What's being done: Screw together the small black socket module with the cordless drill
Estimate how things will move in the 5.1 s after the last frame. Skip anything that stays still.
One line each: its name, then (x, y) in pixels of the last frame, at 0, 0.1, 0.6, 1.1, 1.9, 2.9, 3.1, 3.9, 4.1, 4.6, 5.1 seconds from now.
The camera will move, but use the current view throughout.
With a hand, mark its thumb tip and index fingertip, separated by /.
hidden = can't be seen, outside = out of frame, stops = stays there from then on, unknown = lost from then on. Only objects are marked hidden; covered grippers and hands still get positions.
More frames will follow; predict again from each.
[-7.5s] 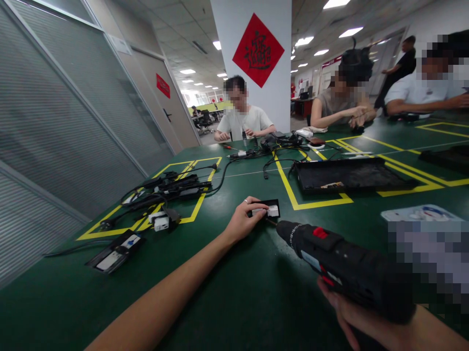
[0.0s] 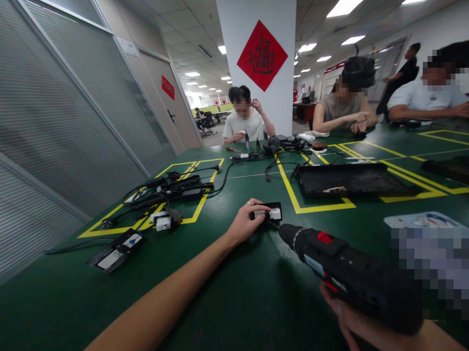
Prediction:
left hand: (264, 215)/(272, 211) (264, 215)/(272, 211) (264, 215)/(272, 211) (264, 215)/(273, 211) (268, 224)/(273, 212) stops

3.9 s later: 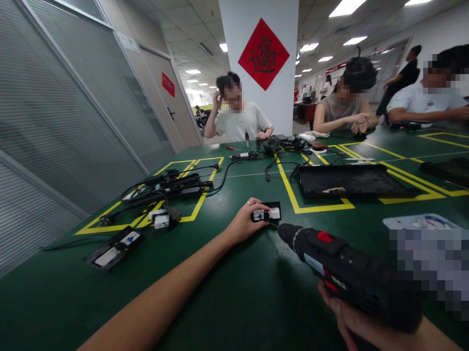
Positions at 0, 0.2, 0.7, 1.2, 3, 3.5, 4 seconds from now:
right hand: (323, 303)/(313, 300) (320, 303)/(312, 302) (318, 305)/(318, 309) (319, 304)/(313, 308) unknown

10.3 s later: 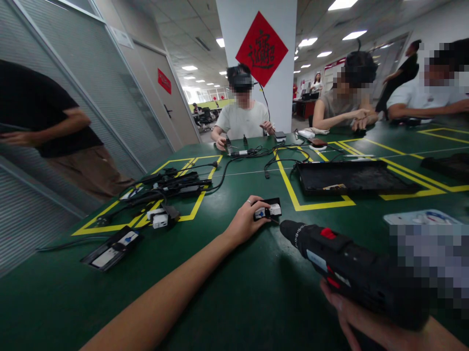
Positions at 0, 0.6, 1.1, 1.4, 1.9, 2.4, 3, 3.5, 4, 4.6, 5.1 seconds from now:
black and red cordless drill: hidden hidden hidden (352, 268) (355, 268) (320, 266) (289, 263) stops
small black plastic piece: hidden hidden hidden hidden hidden hidden (256, 217) (193, 249) (120, 285) (133, 279) (134, 279)
left hand: (268, 220)/(272, 208) (268, 220)/(271, 208) (268, 220)/(271, 208) (269, 219)/(272, 208) (267, 220)/(271, 208) (266, 222)/(271, 208) (261, 220)/(269, 207) (193, 252)/(209, 238) (131, 282)/(149, 258) (137, 285)/(151, 271) (130, 285)/(143, 271)

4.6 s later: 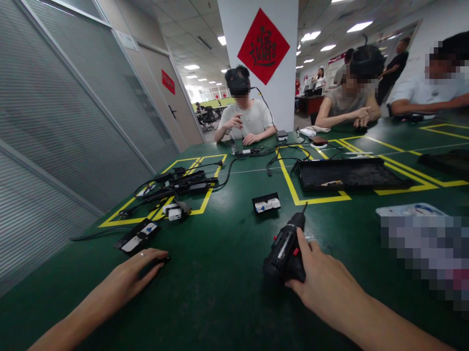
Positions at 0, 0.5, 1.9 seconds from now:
right hand: (292, 278)/(297, 228) (292, 288)/(292, 232) outside

